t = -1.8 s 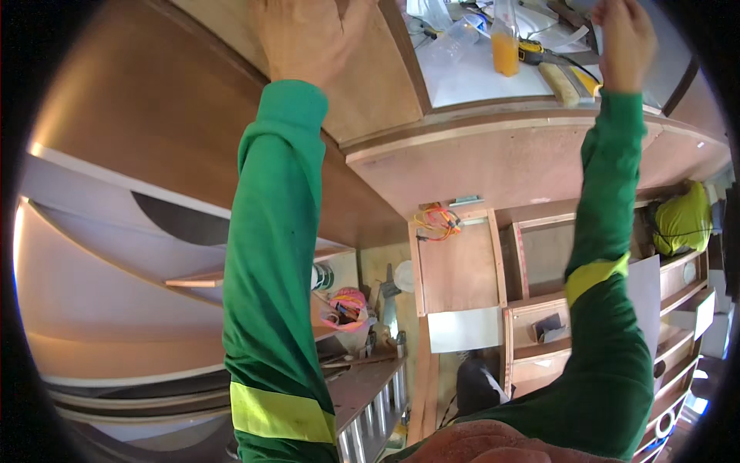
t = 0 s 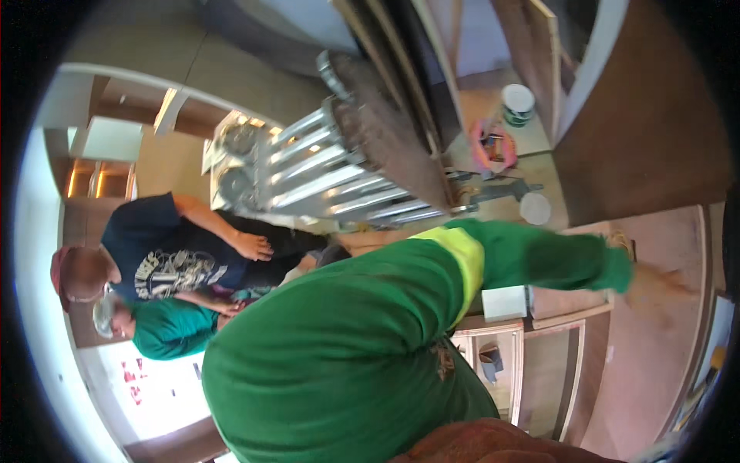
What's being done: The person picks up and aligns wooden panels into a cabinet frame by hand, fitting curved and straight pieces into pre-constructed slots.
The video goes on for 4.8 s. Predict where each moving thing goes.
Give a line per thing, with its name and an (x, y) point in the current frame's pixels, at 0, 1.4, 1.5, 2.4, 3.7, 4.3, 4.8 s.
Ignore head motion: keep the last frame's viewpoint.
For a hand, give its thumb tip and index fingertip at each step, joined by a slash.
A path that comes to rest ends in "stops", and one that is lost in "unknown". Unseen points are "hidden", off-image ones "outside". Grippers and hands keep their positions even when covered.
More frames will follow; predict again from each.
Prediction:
left hand: (652, 332)/(685, 286) (275, 311)/(284, 304) (275, 317)/(285, 312) (369, 350)/(372, 349) (244, 294)/(244, 268) (336, 290)/(334, 278) (335, 279)/(335, 266)

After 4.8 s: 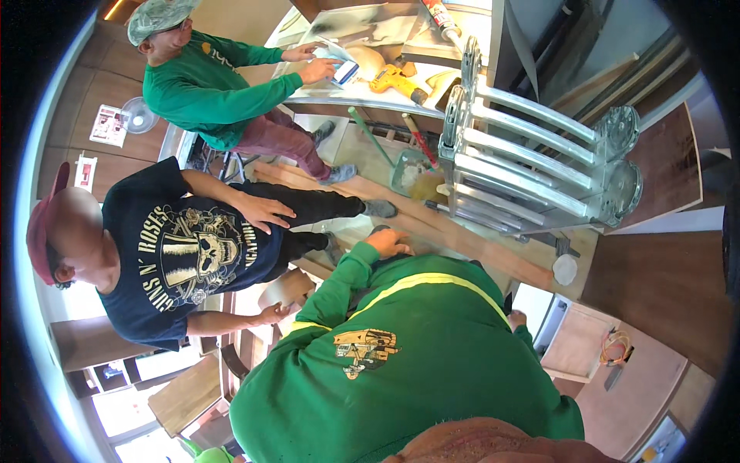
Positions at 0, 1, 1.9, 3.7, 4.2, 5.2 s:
light blue disposable face mask: hidden hidden hidden (301, 74) (295, 111) (310, 167)
left hand: (407, 250)/(408, 235) (362, 184)/(363, 174) (330, 70)/(331, 59) (297, 73)/(300, 69) (299, 107)/(307, 100) (302, 169)/(300, 163)
right hand: (507, 310)/(507, 309) (471, 315)/(468, 316) (460, 330)/(459, 331) (435, 245)/(442, 245) (298, 108)/(296, 94) (348, 142)/(343, 145)

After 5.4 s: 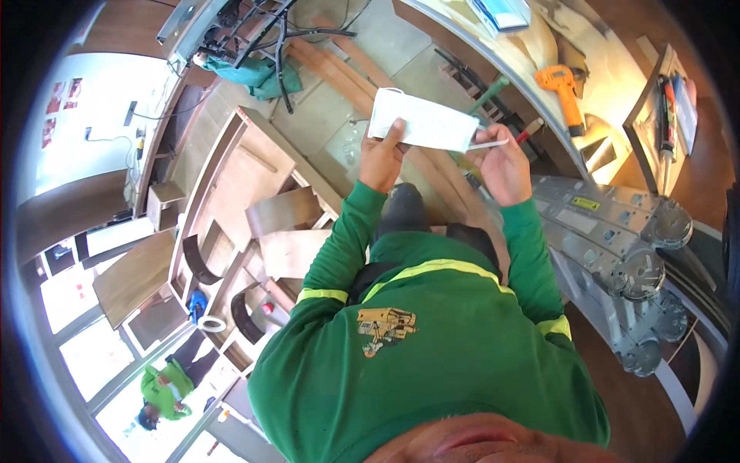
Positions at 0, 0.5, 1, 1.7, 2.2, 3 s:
light blue disposable face mask: (423, 122) (325, 135) (315, 152) (313, 198) (273, 199) (224, 252)
left hand: (398, 119)/(398, 105) (332, 105)/(349, 87) (317, 135)/(325, 113) (298, 200)/(296, 194) (283, 213)/(287, 211) (247, 309)/(245, 308)
right hand: (501, 134)/(488, 136) (313, 217)/(317, 210) (309, 225)/(317, 217) (335, 191)/(327, 197) (242, 178)/(246, 172) (197, 213)/(201, 209)

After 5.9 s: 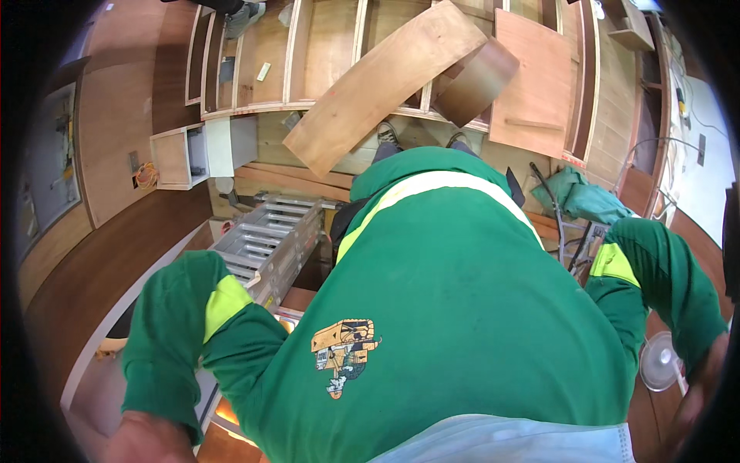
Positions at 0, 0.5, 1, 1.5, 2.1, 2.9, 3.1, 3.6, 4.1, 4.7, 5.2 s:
curved brown veneer strip: (475, 82) (475, 82) (475, 82) (475, 82) (475, 82) (475, 82) (475, 82) (473, 80) (451, 68) (407, 68) (434, 74)
long light plywood panel: (382, 86) (382, 86) (382, 86) (382, 86) (382, 86) (382, 86) (382, 86) (382, 86) (386, 97) (407, 99) (398, 79)

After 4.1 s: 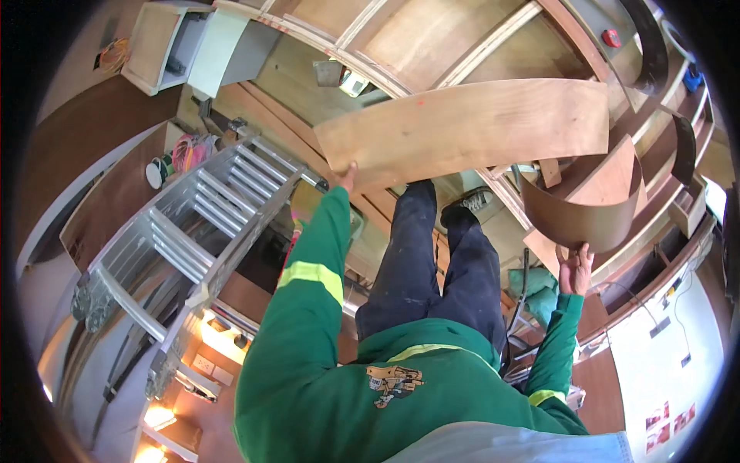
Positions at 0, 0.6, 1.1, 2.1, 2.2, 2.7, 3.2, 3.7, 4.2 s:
curved brown veneer strip: (584, 220) (561, 206) (573, 240) (590, 301) (586, 292) (484, 261) (460, 259) (563, 263) (569, 247)
long light plywood panel: (462, 125) (474, 134) (502, 143) stops
left hand: (355, 162)/(329, 162) (364, 178)/(336, 182) (498, 258)/(502, 211) (494, 298)/(498, 258) (493, 299)/(498, 258) (383, 281)/(383, 242) (325, 252)/(305, 213) (391, 231)/(370, 177) (404, 182)/(367, 162)
right hand: (587, 246)/(589, 237) (567, 228)/(562, 217) (563, 246)/(559, 232) (641, 275)/(644, 261) (636, 261)/(636, 245) (553, 234)/(549, 223) (566, 243)/(572, 230) (634, 268)/(645, 238) (624, 258)/(626, 249)

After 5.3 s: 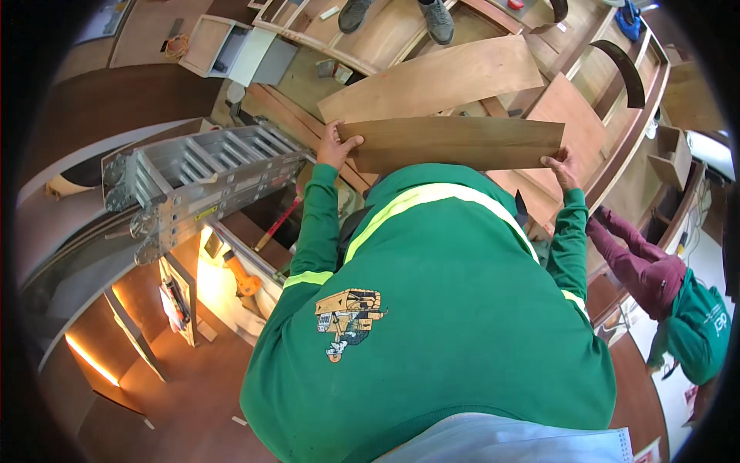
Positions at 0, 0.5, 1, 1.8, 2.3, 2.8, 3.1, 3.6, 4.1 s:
curved brown veneer strip: (453, 144) (446, 143) (431, 103) (436, 156) (420, 154) (401, 130) (389, 114) (371, 92) (345, 135)
left hand: (362, 139)/(344, 120) (351, 155)/(329, 134) (344, 118)/(320, 105) (386, 145)/(372, 126) (399, 158)/(397, 135) (409, 154)/(416, 144) (409, 156)/(422, 149) (345, 150)/(345, 145) (344, 178)/(339, 175)
right hand: (542, 157)/(551, 149) (551, 123)/(554, 106) (556, 93)/(568, 79) (511, 179)/(508, 174) (491, 177)/(487, 177) (471, 155)/(472, 155) (470, 150)/(472, 151) (446, 103)/(441, 88) (490, 205)/(495, 209)

